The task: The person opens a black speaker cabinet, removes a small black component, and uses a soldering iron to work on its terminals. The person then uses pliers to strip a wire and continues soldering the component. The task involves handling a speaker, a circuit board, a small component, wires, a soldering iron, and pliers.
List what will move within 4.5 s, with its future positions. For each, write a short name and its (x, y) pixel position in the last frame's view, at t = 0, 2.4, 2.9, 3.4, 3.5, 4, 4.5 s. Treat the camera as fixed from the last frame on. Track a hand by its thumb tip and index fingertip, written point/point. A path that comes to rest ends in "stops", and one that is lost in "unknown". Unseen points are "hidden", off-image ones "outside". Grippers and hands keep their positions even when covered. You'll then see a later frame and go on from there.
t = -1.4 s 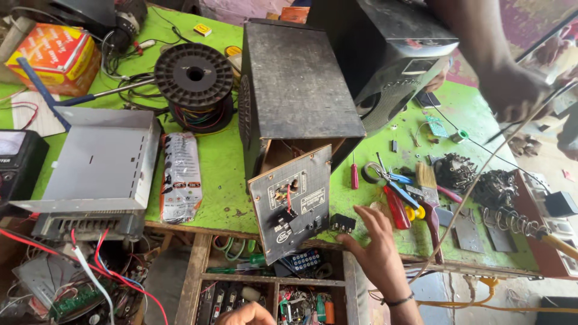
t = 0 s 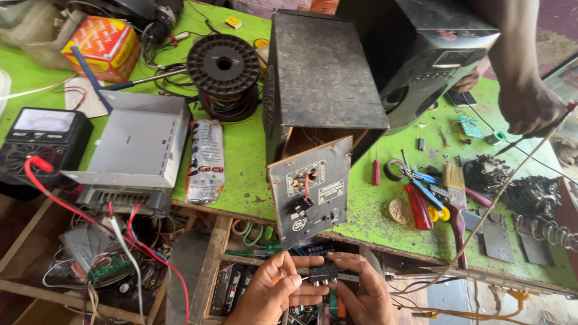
small black terminal block: (322, 274) hidden hidden hidden (301, 296) stops
thin white wire: (294, 283) hidden hidden hidden hidden (285, 296) (283, 296)
right hand: (331, 286)/(337, 264) (329, 281)/(320, 266) unknown

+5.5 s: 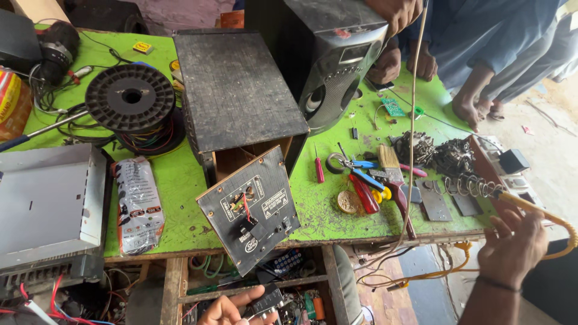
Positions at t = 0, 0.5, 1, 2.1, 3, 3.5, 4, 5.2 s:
small black terminal block: (268, 301) (270, 304) (258, 311) (280, 306) (285, 316) (279, 315) (282, 316) (284, 322)
yellow soldering iron: (504, 196) (459, 209) (410, 222) hidden (396, 291) (389, 306) (387, 302) (383, 291)
thin white wire: (253, 317) (256, 324) hidden outside outside outside outside outside
left hand: (250, 314)/(240, 309) (248, 321)/(239, 320) (238, 319)/outside outside outside outside outside outside
right hand: (535, 217)/(531, 215) (548, 248)/(542, 241) (422, 219)/(417, 214) (477, 237)/(466, 229) (446, 283)/(431, 287) (439, 294)/(422, 291) (434, 291)/(419, 295) (417, 270)/(400, 280)

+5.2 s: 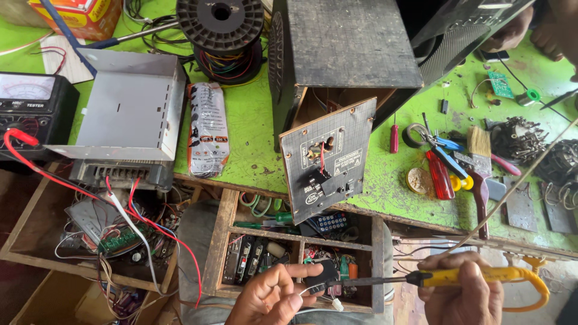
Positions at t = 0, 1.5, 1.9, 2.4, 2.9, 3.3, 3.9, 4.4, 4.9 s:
small black terminal block: (322, 275) (321, 278) (321, 278) (316, 278) (312, 273) (306, 276) (300, 278) (305, 275) (302, 266)
yellow soldering iron: (429, 278) (429, 280) (429, 281) outside outside outside outside outside (511, 167)
thin white wire: (304, 291) (304, 295) (304, 295) (297, 294) (297, 291) (291, 291) (287, 293) (290, 291) (290, 283)
left hand: (297, 292)/(292, 298) (298, 295)/(289, 300) (298, 296)/(287, 301) (292, 297)/(277, 298) (293, 293)/(278, 292) (293, 292)/(281, 283) (294, 296)/(302, 272) (287, 289)/(275, 290) (287, 285)/(275, 285)
right hand: (475, 270)/(450, 274) (481, 272)/(451, 275) (481, 274)/(452, 275) outside outside outside outside outside (454, 189)/(460, 173)

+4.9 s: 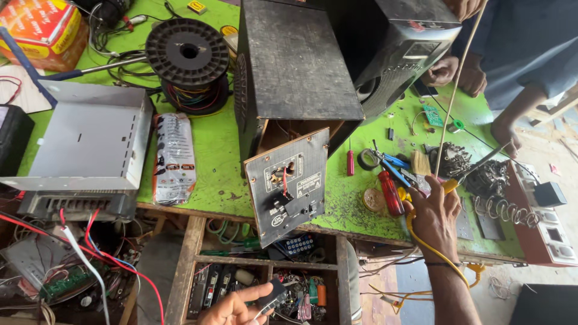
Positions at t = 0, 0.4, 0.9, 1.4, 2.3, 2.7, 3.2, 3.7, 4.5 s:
small black terminal block: (272, 294) (276, 292) (272, 296) (276, 297) (284, 294) (284, 295) (295, 312) (296, 317) (297, 312)
yellow soldering iron: (449, 186) (475, 232) (420, 239) (390, 214) (388, 204) (402, 214) (359, 259) (357, 262) (351, 266)
small yellow solder spool: (404, 194) (412, 221) (346, 219) (345, 217) (339, 208) stops
thin white wire: (259, 313) (265, 312) (260, 317) (267, 315) (272, 311) (267, 305) (267, 316) (260, 320) outside
left hand: (257, 316)/(244, 317) (261, 315)/(252, 320) (248, 314)/(257, 316) (260, 317)/(253, 324) (263, 316)/(256, 324) (257, 309)/(251, 317) (265, 324)/(257, 320) (273, 323)/(273, 316) outside
right hand: (406, 208)/(409, 193) (401, 224)/(417, 217) (367, 237)/(373, 226) (335, 219)/(350, 205) (343, 214)/(344, 204) (346, 231)/(355, 216) outside/(318, 297) outside/(311, 307) outside/(305, 309)

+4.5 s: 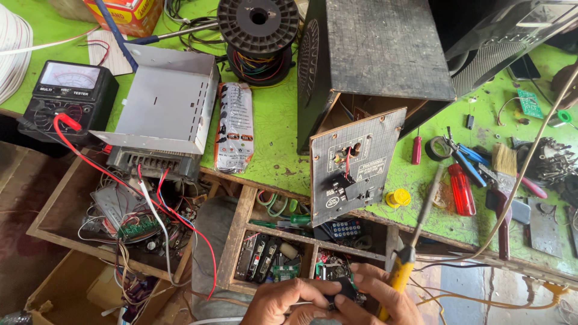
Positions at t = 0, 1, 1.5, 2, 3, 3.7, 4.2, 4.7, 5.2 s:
small black terminal block: (341, 292) (316, 281) (314, 275) (317, 277) stops
yellow soldering iron: (406, 258) (539, 324) (464, 287) (458, 281) (459, 281) (458, 279) (458, 288) (455, 284) (456, 282)
thin white wire: (300, 304) (278, 293) (280, 286) (282, 288) stops
left hand: (319, 309)/(321, 307) (295, 291)/(302, 280) (299, 286)/(299, 284) (302, 287)/(302, 285) (303, 288)/(304, 283) (302, 288)/(302, 284) stops
right hand: (338, 308)/(352, 291) outside/(521, 306) (499, 318)/(499, 310) (493, 310)/(496, 305) (490, 309)/(495, 307) (488, 306)/(492, 303) (481, 313)/(485, 311) (478, 309)/(485, 306) (480, 307)/(485, 304)

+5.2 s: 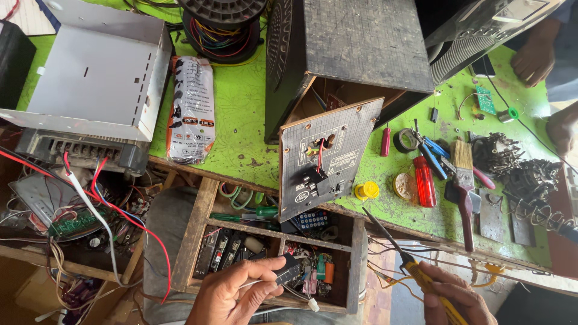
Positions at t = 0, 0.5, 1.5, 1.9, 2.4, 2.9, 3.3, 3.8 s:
right hand: (431, 288)/(436, 285) (431, 287)/(433, 283) (432, 287)/(436, 284) (434, 283)/(437, 280) (445, 282)/(445, 276) stops

